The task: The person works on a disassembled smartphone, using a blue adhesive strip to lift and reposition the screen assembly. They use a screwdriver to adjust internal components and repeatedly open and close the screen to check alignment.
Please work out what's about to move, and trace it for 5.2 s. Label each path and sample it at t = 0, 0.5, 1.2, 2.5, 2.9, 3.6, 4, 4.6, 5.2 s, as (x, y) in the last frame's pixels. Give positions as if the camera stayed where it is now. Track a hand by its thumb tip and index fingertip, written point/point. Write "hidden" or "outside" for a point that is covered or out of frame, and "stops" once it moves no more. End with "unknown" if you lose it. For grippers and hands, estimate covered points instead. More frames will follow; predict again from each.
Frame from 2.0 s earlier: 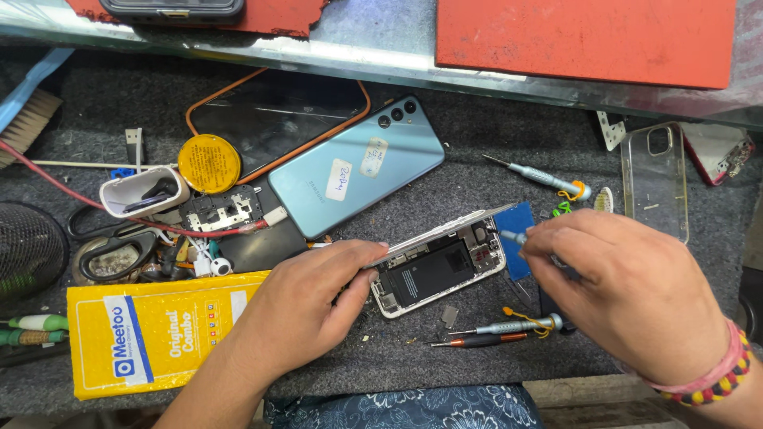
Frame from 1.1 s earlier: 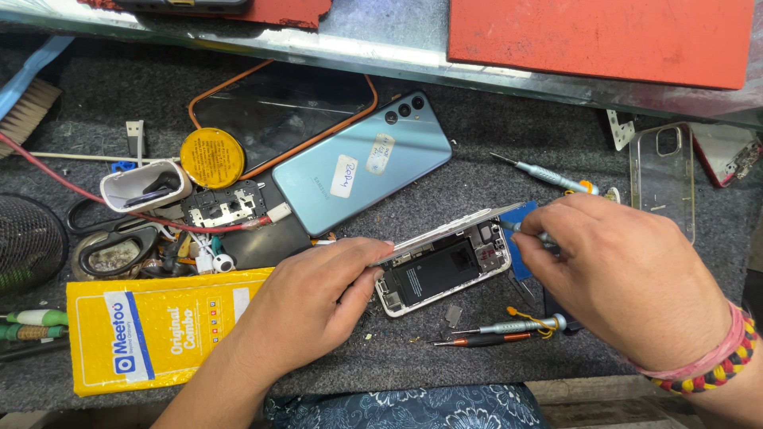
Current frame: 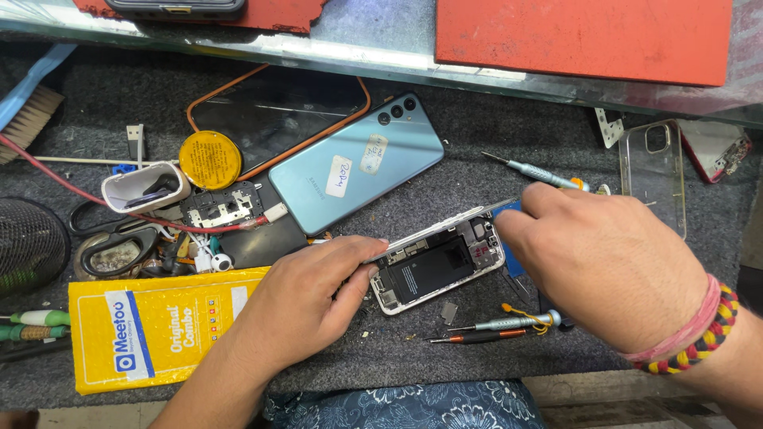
light blue precision screwdriver with yellow tie: hidden hidden hidden (702, 247) (682, 259) (674, 267) (684, 287) (683, 276) (523, 324)
right hand: (521, 251)/(532, 244) (511, 257)/(528, 242) (523, 256)/(530, 240) (692, 261)/(692, 232) (677, 270)/(665, 231) (668, 275)/(656, 227) (669, 267)/(653, 229) (628, 266)/(629, 246) (514, 320)/(507, 291)

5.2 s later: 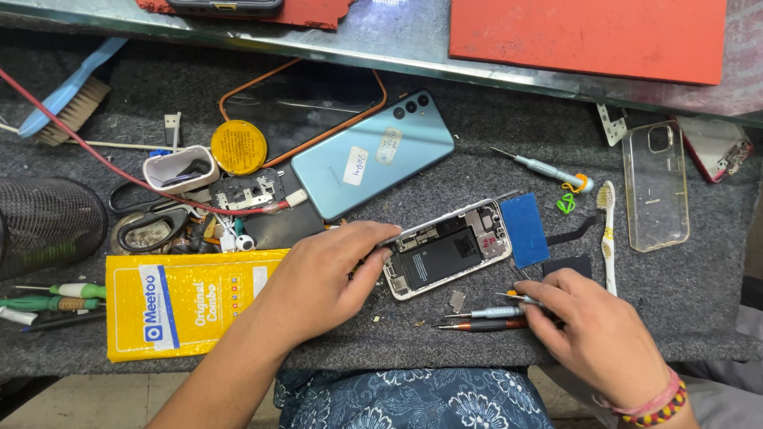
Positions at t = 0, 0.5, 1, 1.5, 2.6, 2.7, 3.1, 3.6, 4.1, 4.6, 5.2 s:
disassembled white smartphone with screen assembly: (446, 247) (447, 244) (455, 237) (460, 239) (310, 270) (276, 272) (429, 234) (432, 235) (429, 234) (427, 239) (427, 243)
light blue precision screwdriver with yellow tie: (534, 303) (515, 302) stops
left hand: (383, 259)/(393, 233) (383, 260)/(393, 234) (384, 273)/(400, 244) (386, 279)/(401, 247) unknown
right hand: (524, 311)/(517, 283) (498, 277)/(537, 195) (492, 273)/(527, 149) (489, 260)/(498, 147) (354, 304)/(305, 209) (353, 300)/(301, 206) (468, 265)/(475, 164) (466, 266)/(467, 167) (457, 271)/(464, 162) (464, 273)/(453, 181) (465, 267)/(453, 185)

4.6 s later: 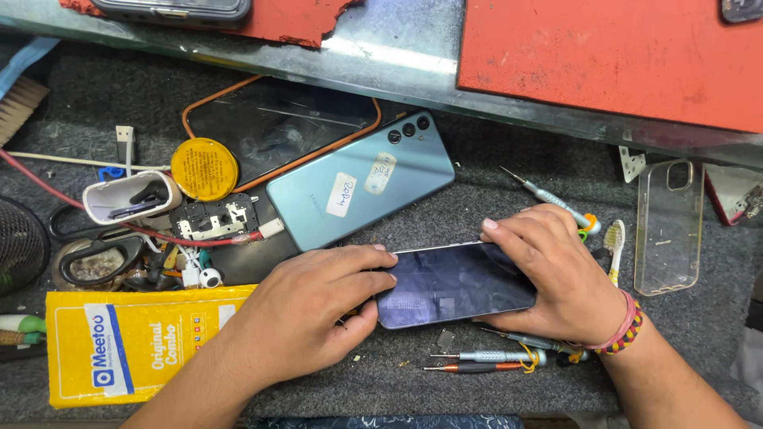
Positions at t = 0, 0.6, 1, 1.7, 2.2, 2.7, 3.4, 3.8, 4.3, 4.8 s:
disassembled white smartphone with screen assembly: (453, 285) (454, 290) (454, 289) (461, 296) (473, 291) (450, 291) (449, 296) (448, 298) (446, 296) (444, 292)
left hand: (373, 312)/(386, 284) (374, 321)/(387, 287) (375, 315)/(394, 269) (432, 346)/(455, 257) (454, 330)/(492, 243) (467, 322)/(499, 228) (462, 320)/(510, 224) (460, 326)/(504, 227) (456, 325)/(495, 226) (457, 324)/(489, 232)
right hand: (486, 316)/(485, 226) (488, 310)/(487, 231) (488, 318)/(490, 250) (490, 329)/(486, 288) (494, 322)/(489, 270) (499, 315)/(511, 261) (521, 340)/(519, 257) (543, 337)/(528, 249) (539, 336)/(528, 241) (527, 325)/(524, 234)

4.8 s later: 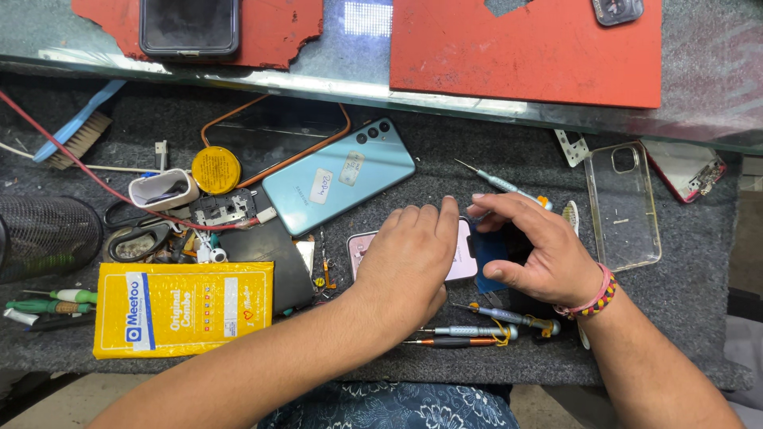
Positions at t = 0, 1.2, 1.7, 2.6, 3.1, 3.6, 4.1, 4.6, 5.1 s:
left hand: (428, 285)/(446, 198) (432, 282)/(446, 185) (434, 284)/(446, 183) (365, 294)/(377, 216) (358, 288)/(370, 223) (351, 284)/(361, 223) (349, 272)/(358, 229) (347, 255)/(354, 231) (343, 243)/(352, 225)
right hand: (482, 277)/(479, 199) (474, 305)/(458, 240) (467, 295)/(461, 225) (469, 276)/(460, 204) (475, 271)/(462, 199) (485, 256)/(471, 193) (486, 235)/(473, 217) (487, 228)/(480, 209) (498, 218)/(497, 195)

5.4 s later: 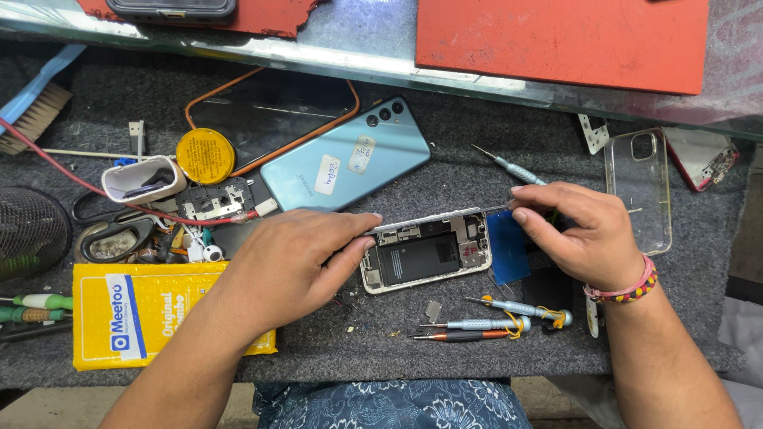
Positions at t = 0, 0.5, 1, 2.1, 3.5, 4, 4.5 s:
light blue precision screwdriver with yellow tie: (521, 309) (521, 309) (521, 309) (537, 319) (523, 255) stops
right hand: (520, 214)/(519, 193) (606, 226)/(604, 206) outside/(485, 426) (553, 340)/(554, 314) (506, 256)/(521, 241) stops

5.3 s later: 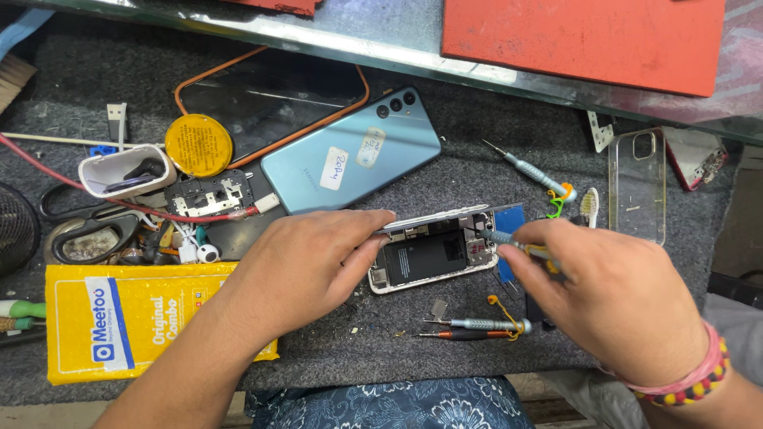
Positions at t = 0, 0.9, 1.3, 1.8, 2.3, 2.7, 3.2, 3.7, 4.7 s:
light blue precision screwdriver with yellow tie: (522, 244) (498, 241) (499, 243) (503, 246) (506, 245) (533, 254) (705, 243) (683, 239) (666, 242)
right hand: (508, 259)/(529, 243) (519, 276)/(504, 246) (511, 280)/(497, 245) (515, 278)/(503, 242) (514, 279)/(511, 250) (543, 278)/(546, 258) (701, 245)/(722, 254) (680, 240)/(691, 239) (664, 255)/(649, 207)

